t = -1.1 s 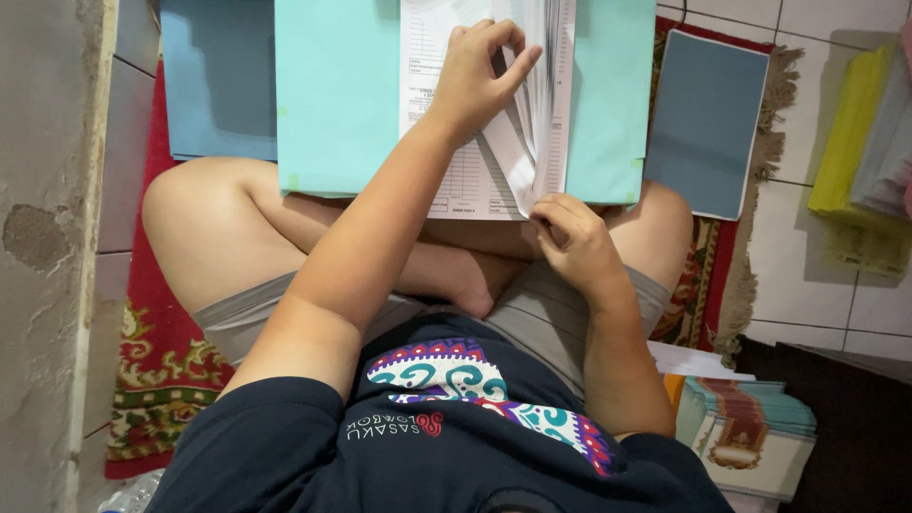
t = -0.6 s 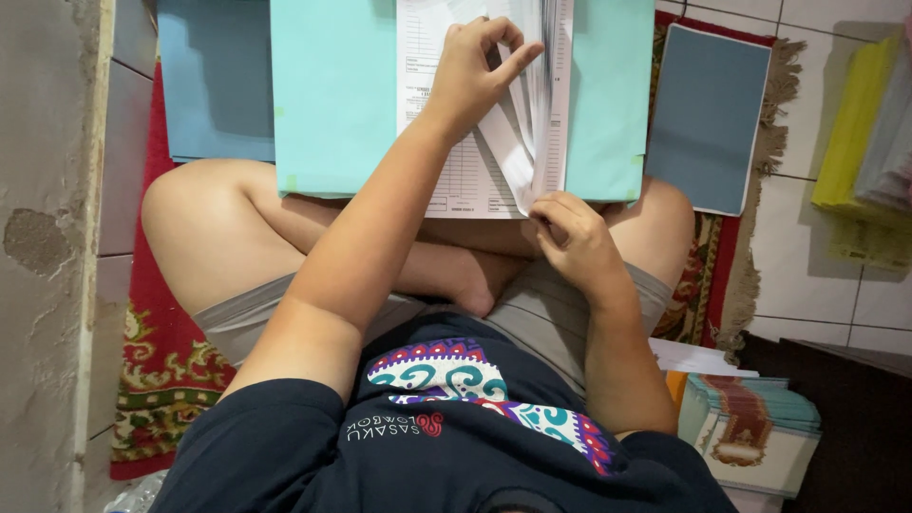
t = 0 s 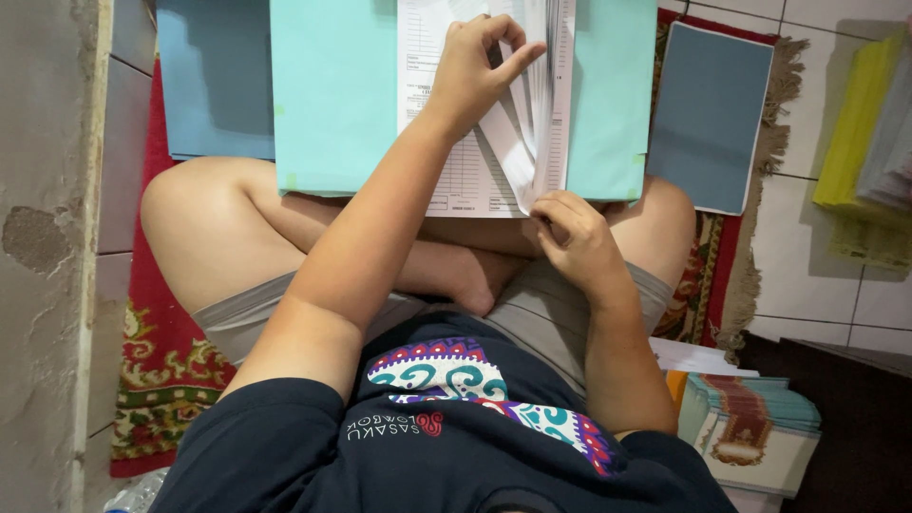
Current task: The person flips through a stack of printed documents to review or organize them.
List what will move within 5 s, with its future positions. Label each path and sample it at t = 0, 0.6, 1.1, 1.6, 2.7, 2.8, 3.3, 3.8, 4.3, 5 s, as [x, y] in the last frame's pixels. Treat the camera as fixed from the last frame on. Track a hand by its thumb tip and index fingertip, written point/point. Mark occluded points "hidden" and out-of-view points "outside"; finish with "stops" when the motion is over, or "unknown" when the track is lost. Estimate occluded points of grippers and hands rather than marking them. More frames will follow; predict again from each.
left hand: [546, 44]/[518, 61] [542, 45]/[518, 59] [526, 51]/[518, 12] [523, 47]/[532, 56] [544, 50]/[527, 60] [543, 50]/[526, 60] [529, 52]/[534, 51] [545, 49]/[522, 56] stops

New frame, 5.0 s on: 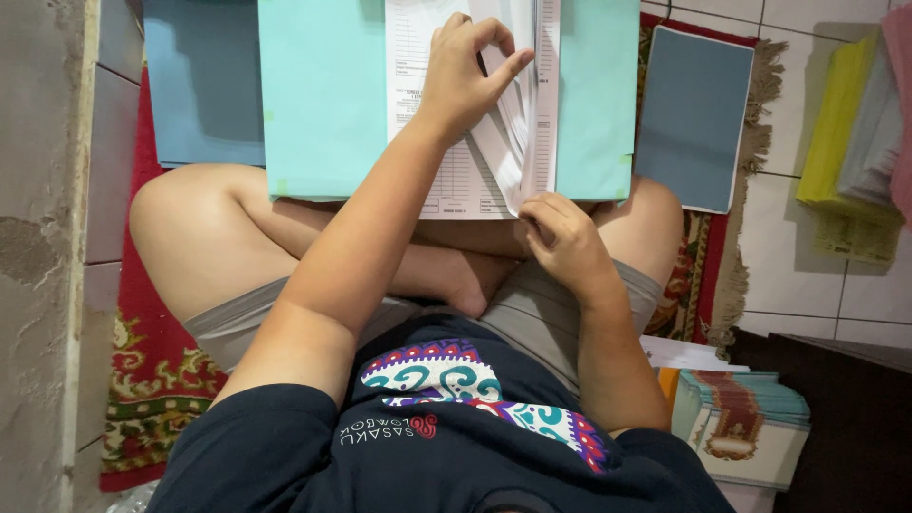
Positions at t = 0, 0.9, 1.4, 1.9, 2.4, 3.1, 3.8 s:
left hand: [533, 54]/[509, 58] [518, 50]/[517, 60] [533, 53]/[510, 62] [528, 55]/[510, 61] [526, 56]/[510, 62] [503, 55]/[523, 47] [533, 48]/[510, 66]

